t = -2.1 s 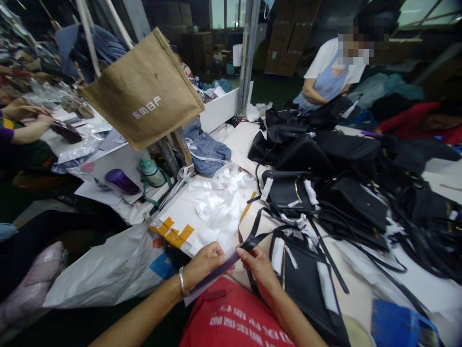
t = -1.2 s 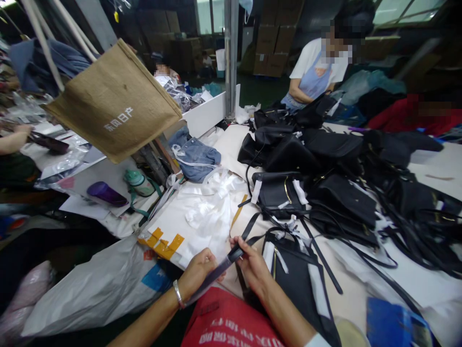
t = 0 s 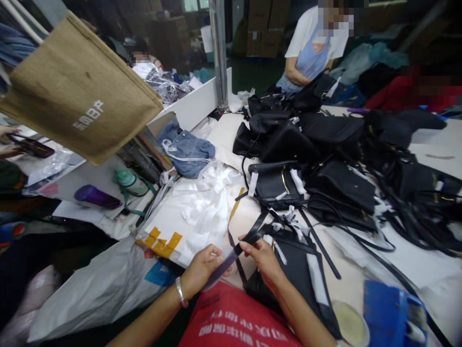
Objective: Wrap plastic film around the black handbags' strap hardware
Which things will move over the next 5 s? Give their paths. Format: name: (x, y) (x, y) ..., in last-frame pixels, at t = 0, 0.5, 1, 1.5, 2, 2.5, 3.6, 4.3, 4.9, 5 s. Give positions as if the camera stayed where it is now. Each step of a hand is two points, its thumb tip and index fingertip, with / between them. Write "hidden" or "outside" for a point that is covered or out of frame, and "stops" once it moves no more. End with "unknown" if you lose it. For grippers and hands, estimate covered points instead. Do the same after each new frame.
black handbag with gold zipper and straps: (295, 277) (297, 283) (305, 288) (306, 283) (306, 281) (303, 280) (307, 287) (308, 288) (302, 284) (303, 284)
clear plastic film sleeve: (219, 269) (223, 277) (224, 277) (233, 266) (239, 266) (234, 274) (241, 267) (240, 268) stops
left hand: (224, 255)/(221, 258) (231, 262)/(227, 269) (227, 265)/(222, 274) (233, 255)/(228, 265) (239, 253)/(237, 261) (238, 273)/(241, 286) (233, 269)/(234, 278) (238, 271)/(237, 258) (234, 263)/(233, 268) (234, 262)/(233, 269)
right hand: (242, 244)/(241, 240) (242, 256)/(241, 251) (248, 254)/(246, 254) (251, 251)/(248, 251) (250, 259)/(246, 255) (252, 253)/(250, 253) (241, 258)/(242, 259) (247, 265)/(245, 266) (254, 260)/(252, 262) (253, 261)/(251, 261)

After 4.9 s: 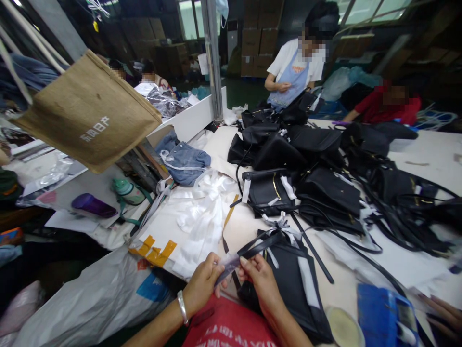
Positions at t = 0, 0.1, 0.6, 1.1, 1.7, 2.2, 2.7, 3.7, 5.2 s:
black handbag with gold zipper and straps: (287, 280) (288, 280) (292, 282) (289, 280) (293, 273) (300, 269) (300, 265) (302, 264) (300, 272)
clear plastic film sleeve: (227, 265) (229, 265) (230, 268) (234, 263) (245, 247) (264, 233) (279, 229) (277, 227) (286, 228)
left hand: (225, 262)/(224, 269) (225, 262)/(224, 269) (224, 264)/(223, 272) (229, 257)/(228, 265) (239, 243)/(239, 249) (259, 227)/(257, 231) (276, 223)/(273, 226) (273, 222)/(270, 225) (284, 226)/(282, 223)
right hand: (244, 259)/(242, 262) (242, 260)/(241, 262) (245, 257)/(242, 258) (246, 257)/(244, 266) (261, 234)/(261, 234) (274, 226)/(272, 227) (285, 226)/(282, 228) (293, 229)/(290, 228) (291, 239)/(289, 222)

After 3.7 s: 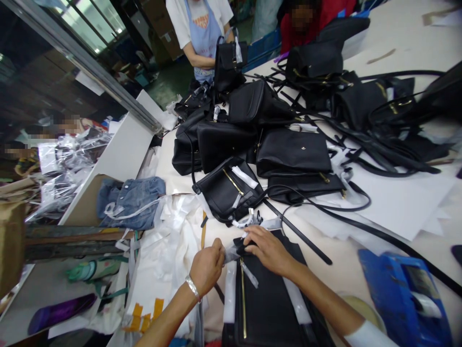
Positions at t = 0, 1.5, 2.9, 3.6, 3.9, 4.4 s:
black handbag with gold zipper and straps: (266, 297) (272, 300) (274, 292) (274, 288) stops
clear plastic film sleeve: (231, 253) (247, 240) (233, 263) (233, 275) stops
left hand: (222, 249)/(222, 253) (242, 241)/(242, 234) (246, 245)/(243, 242) (255, 239)/(253, 247) stops
right hand: (247, 247)/(245, 245) (257, 251)/(248, 231) (258, 239)/(256, 237) (262, 242)/(259, 240) (265, 239)/(266, 242) (260, 239)/(260, 243)

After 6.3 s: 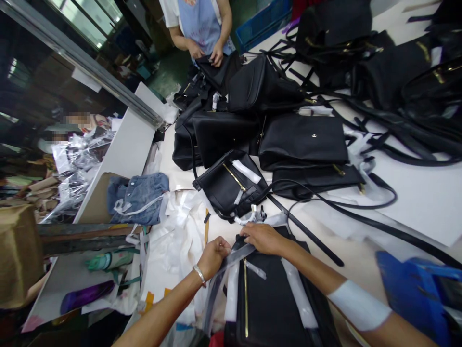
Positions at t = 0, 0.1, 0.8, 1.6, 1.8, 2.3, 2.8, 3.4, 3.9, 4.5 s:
black handbag with gold zipper and straps: (271, 294) (270, 294) (272, 292) (270, 291) (271, 291) (273, 290) (273, 290) (272, 302) (265, 313) outside
clear plastic film sleeve: (222, 267) (223, 267) (225, 274) (226, 277) (226, 273) (225, 270) (226, 270) (225, 274) (214, 292) outside
left hand: (230, 252)/(228, 251) (230, 250)/(230, 251) (228, 267)/(228, 260) (227, 260)/(225, 268) (228, 249)/(227, 255) (228, 245)/(228, 247) (237, 239)/(236, 239) (245, 236)/(244, 240) (205, 300)/(211, 306) outside
right hand: (245, 240)/(239, 236) (248, 241)/(240, 237) (251, 246)/(245, 241) (252, 244)/(244, 240) (249, 243)/(242, 239) (249, 236)/(242, 238) (249, 238)/(241, 236) (255, 253)/(241, 233) (253, 240)/(241, 233) (239, 324)/(239, 291)

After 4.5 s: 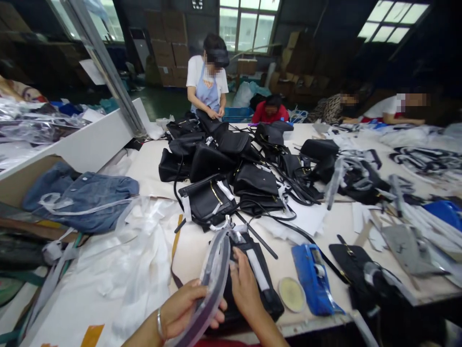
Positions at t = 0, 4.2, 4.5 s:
black handbag with gold zipper and straps: (245, 281) (301, 167) (301, 167)
clear plastic film sleeve: (214, 284) (356, 191) (356, 191)
left hand: (215, 286)/(220, 291) (195, 205)/(188, 206) unknown
right hand: (233, 268)/(231, 251) (259, 223)/(256, 226) (245, 222)/(245, 231)

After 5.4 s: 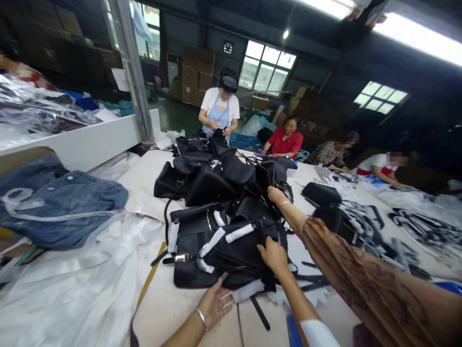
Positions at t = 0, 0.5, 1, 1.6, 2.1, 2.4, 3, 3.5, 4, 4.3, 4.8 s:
black handbag with gold zipper and straps: (227, 255) (206, 292) (184, 327) outside outside outside outside outside outside outside outside
left hand: (221, 276)/(228, 285) (175, 281)/(176, 269) (168, 302)/(171, 282) outside (167, 346)/(183, 316) (178, 293)/(178, 280) (166, 338)/outside (180, 324)/(180, 327) (176, 340)/outside outside outside
right hand: (260, 245)/(266, 245) (246, 282)/(250, 296) outside outside outside outside outside outside outside outside outside

